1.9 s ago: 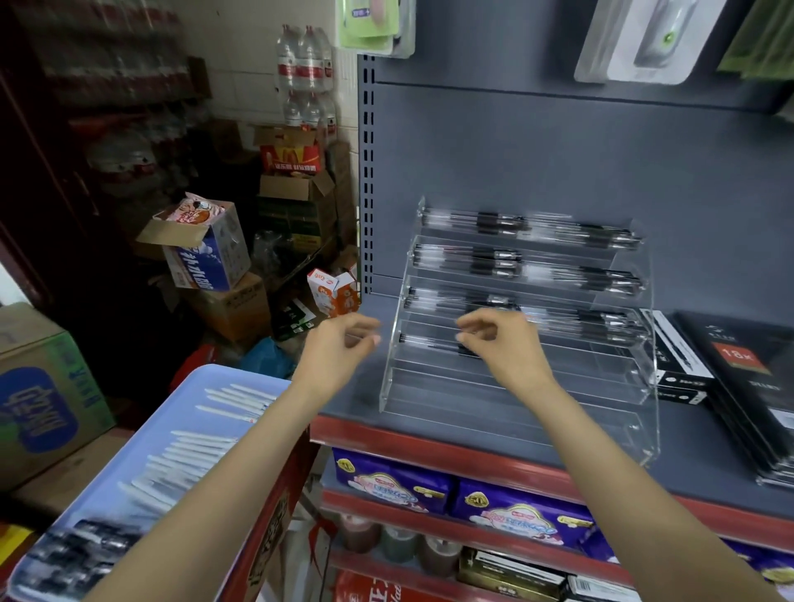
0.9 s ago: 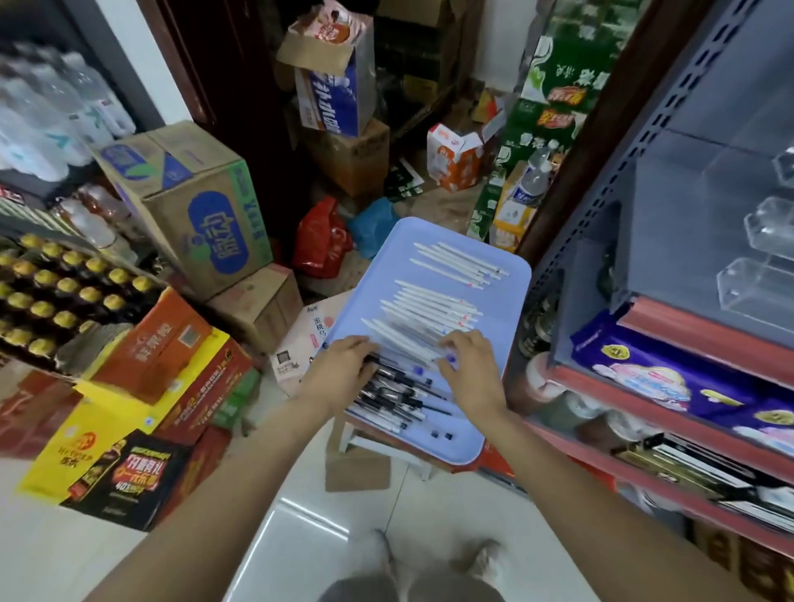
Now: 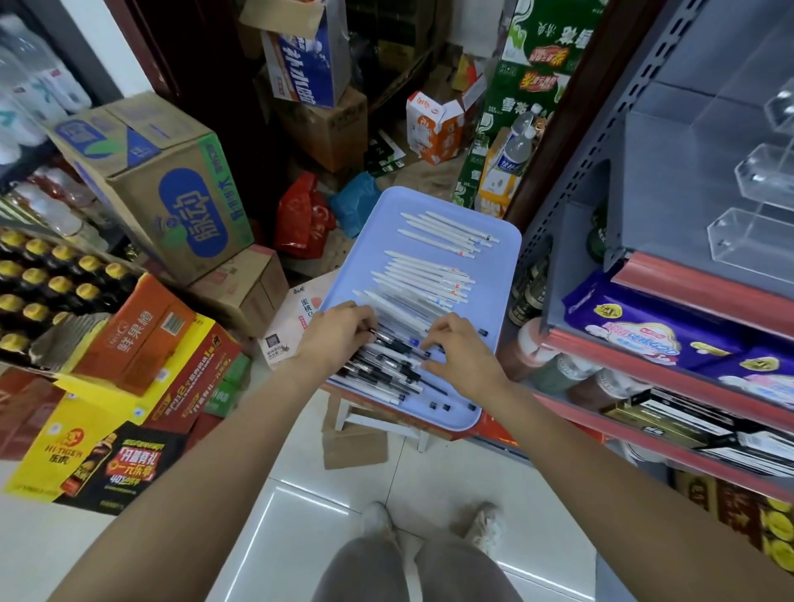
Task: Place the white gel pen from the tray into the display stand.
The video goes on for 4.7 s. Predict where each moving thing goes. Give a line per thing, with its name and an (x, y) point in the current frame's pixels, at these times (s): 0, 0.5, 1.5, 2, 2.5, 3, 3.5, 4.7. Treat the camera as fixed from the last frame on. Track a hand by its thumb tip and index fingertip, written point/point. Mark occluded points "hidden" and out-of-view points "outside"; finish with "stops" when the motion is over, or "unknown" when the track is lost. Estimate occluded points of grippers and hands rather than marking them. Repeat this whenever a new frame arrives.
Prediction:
black-grip clear gel pen: (407, 346) (417, 311) (474, 253) outside outside outside outside outside
black-grip clear gel pen: hidden (375, 335) (430, 255) (696, 149) outside outside outside outside
left hand: (369, 331)/(373, 326) (360, 334)/(361, 326) (409, 227)/(419, 226) (709, 117)/(713, 116) outside outside outside outside
right hand: (421, 356)/(422, 345) (437, 330)/(435, 324) (454, 277)/(452, 278) outside/(758, 173) outside outside outside outside

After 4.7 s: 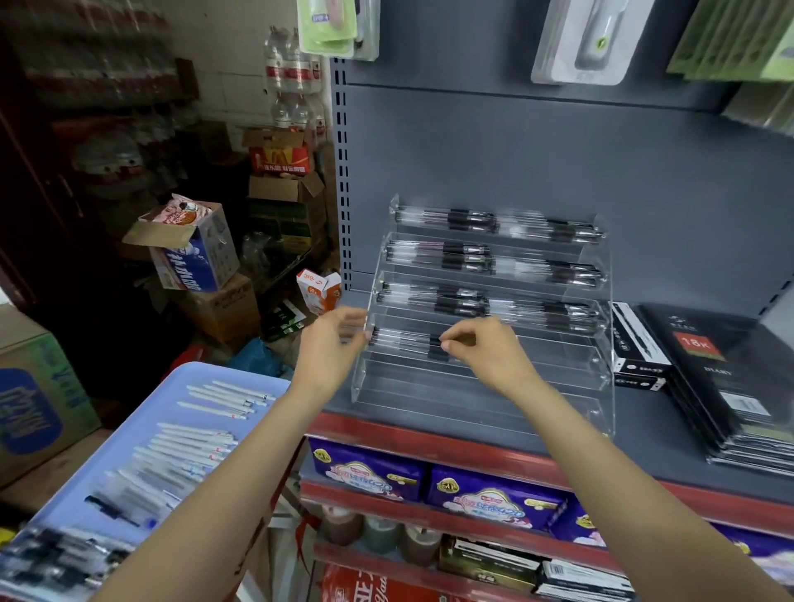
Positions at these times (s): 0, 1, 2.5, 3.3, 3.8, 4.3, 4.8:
black-grip clear gel pen: hidden hidden (377, 367) (440, 331) (432, 341) (432, 341) hidden
black-grip clear gel pen: hidden hidden (358, 339) (385, 320) (401, 330) (444, 326) (421, 338)
left hand: (368, 328)/(365, 309) (44, 583)/(78, 539) (386, 344)/(376, 362) (386, 321)/(393, 306) (396, 331)/(408, 317) (381, 318)/(380, 288) (362, 335)/(365, 293)
right hand: (444, 342)/(438, 341) (131, 590)/(152, 553) (401, 363)/(404, 350) (483, 328)/(483, 327) (469, 327)/(471, 328) (495, 327)/(488, 325) (461, 335)/(461, 333)

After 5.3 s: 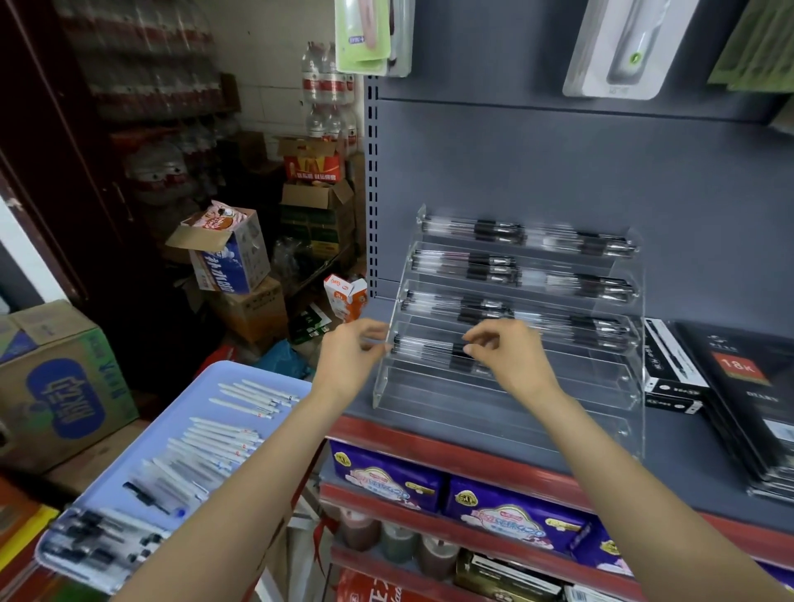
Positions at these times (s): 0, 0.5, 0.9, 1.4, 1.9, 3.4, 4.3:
black-grip clear gel pen: hidden hidden hidden (138, 513) (143, 500) (460, 358) (453, 353)
black-grip clear gel pen: hidden hidden hidden hidden (107, 516) (435, 351) (421, 333)
left hand: (386, 341)/(386, 322) (183, 452)/(191, 446) (80, 552)/(103, 511) (76, 525)/(99, 505) (87, 508)/(104, 499) (446, 359)/(441, 352) (416, 335)/(433, 317)
right hand: (467, 346)/(463, 340) (234, 456)/(230, 439) (155, 535)/(173, 498) (162, 519)/(164, 520) (175, 523)/(178, 534) (477, 349)/(475, 349) (493, 356)/(493, 357)

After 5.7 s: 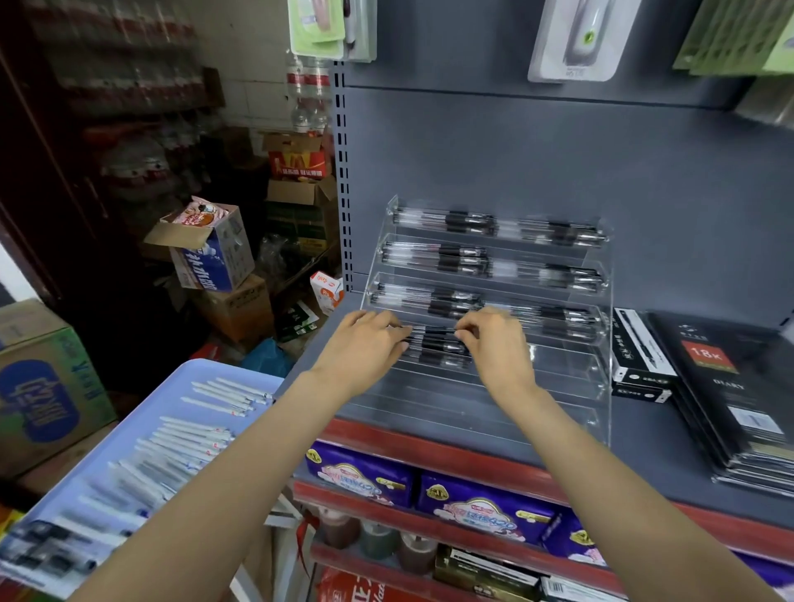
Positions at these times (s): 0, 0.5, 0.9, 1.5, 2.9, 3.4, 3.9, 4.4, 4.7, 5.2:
black-grip clear gel pen: (429, 331) (404, 330) hidden hidden hidden hidden hidden hidden hidden hidden
black-grip clear gel pen: hidden hidden hidden hidden (126, 479) (192, 384) (407, 320) (430, 328) (421, 337) (429, 344)
black-grip clear gel pen: hidden hidden hidden (19, 531) (68, 492) (131, 395) (343, 328) (388, 304) (373, 319) (423, 324)
left hand: (407, 335)/(414, 319) (386, 322)/(391, 304) (160, 405)/(172, 396) (12, 562)/(47, 528) (55, 495)/(58, 495) (139, 349)/(141, 364) (361, 339)/(356, 338) (388, 305)/(384, 291) (387, 324)/(387, 314) (415, 325)/(421, 314)
right hand: (461, 328)/(457, 328) (419, 328)/(417, 319) (197, 418)/(197, 410) (80, 555)/(92, 539) (119, 497)/(124, 490) (177, 395)/(182, 390) (398, 319)/(395, 311) (463, 328)/(461, 326) (457, 332)/(458, 331) (455, 325)/(452, 319)

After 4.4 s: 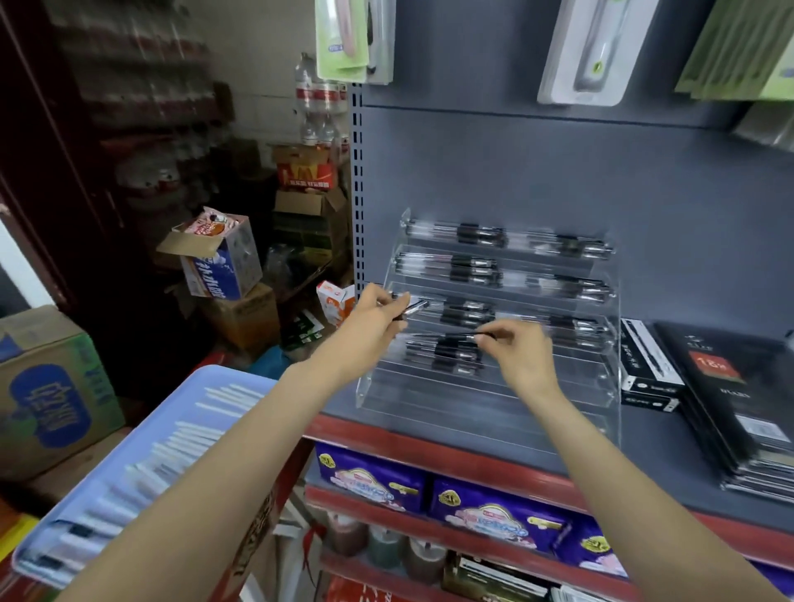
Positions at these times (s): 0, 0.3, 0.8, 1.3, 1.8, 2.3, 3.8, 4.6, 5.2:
black-grip clear gel pen: (404, 312) (390, 326) (438, 331) (442, 343) (431, 344) hidden hidden hidden hidden
black-grip clear gel pen: hidden hidden hidden hidden hidden hidden hidden (125, 440) (386, 333)
black-grip clear gel pen: hidden hidden hidden hidden hidden hidden (64, 513) (109, 419) (363, 313)
left hand: (406, 313)/(400, 299) (404, 331)/(404, 321) (431, 332)/(436, 322) (399, 343)/(412, 333) (402, 341)/(407, 330) (184, 434)/(195, 422) (44, 527)/(65, 515) (116, 412)/(135, 413) (378, 311)/(380, 312)
right hand: (476, 336)/(474, 333) (470, 340)/(471, 339) (469, 333)/(466, 327) (481, 352)/(475, 344) (463, 347)/(455, 339) (225, 439)/(218, 426) (133, 523)/(134, 533) (131, 468)/(130, 470) (411, 337)/(407, 327)

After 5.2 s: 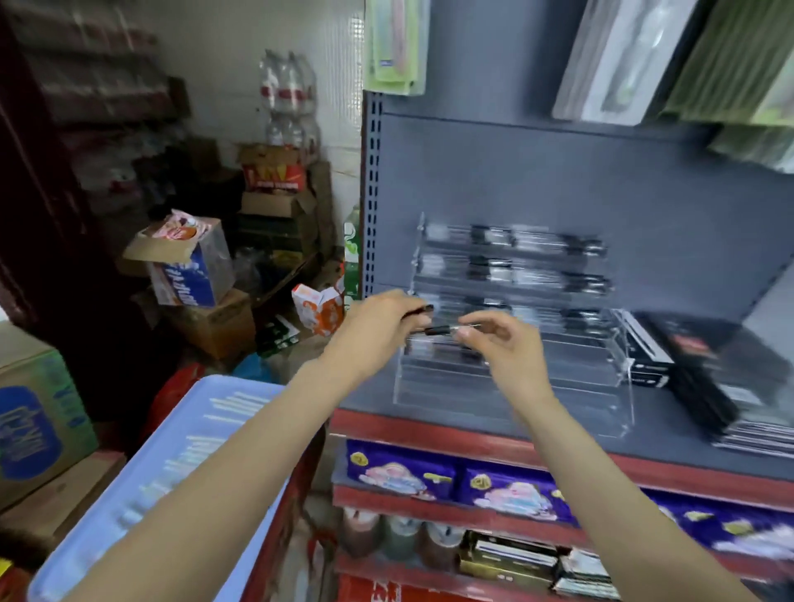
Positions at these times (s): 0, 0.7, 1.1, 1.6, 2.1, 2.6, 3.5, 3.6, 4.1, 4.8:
black-grip clear gel pen: (438, 330) (480, 328) (473, 333) (469, 340) (485, 338) hidden hidden hidden hidden hidden
black-grip clear gel pen: (411, 313) (423, 315) (425, 316) (423, 321) (488, 314) (521, 298) (480, 301) (481, 300) (474, 299) hidden
left hand: (428, 310)/(424, 312) (445, 310)/(446, 303) (450, 311)/(451, 303) (447, 318)/(450, 308) (490, 320)/(488, 309) (487, 288)/(490, 287) (450, 297)/(460, 283) (449, 297)/(460, 283) (449, 294)/(454, 281) (155, 460)/(173, 451)
right hand: (459, 334)/(457, 324) (509, 324)/(504, 319) (505, 332)/(500, 327) (498, 339)/(491, 341) (516, 316)/(517, 309) (578, 299)/(573, 292) (509, 300)/(503, 302) (511, 301)/(504, 302) (497, 299)/(491, 296) (226, 474)/(226, 453)

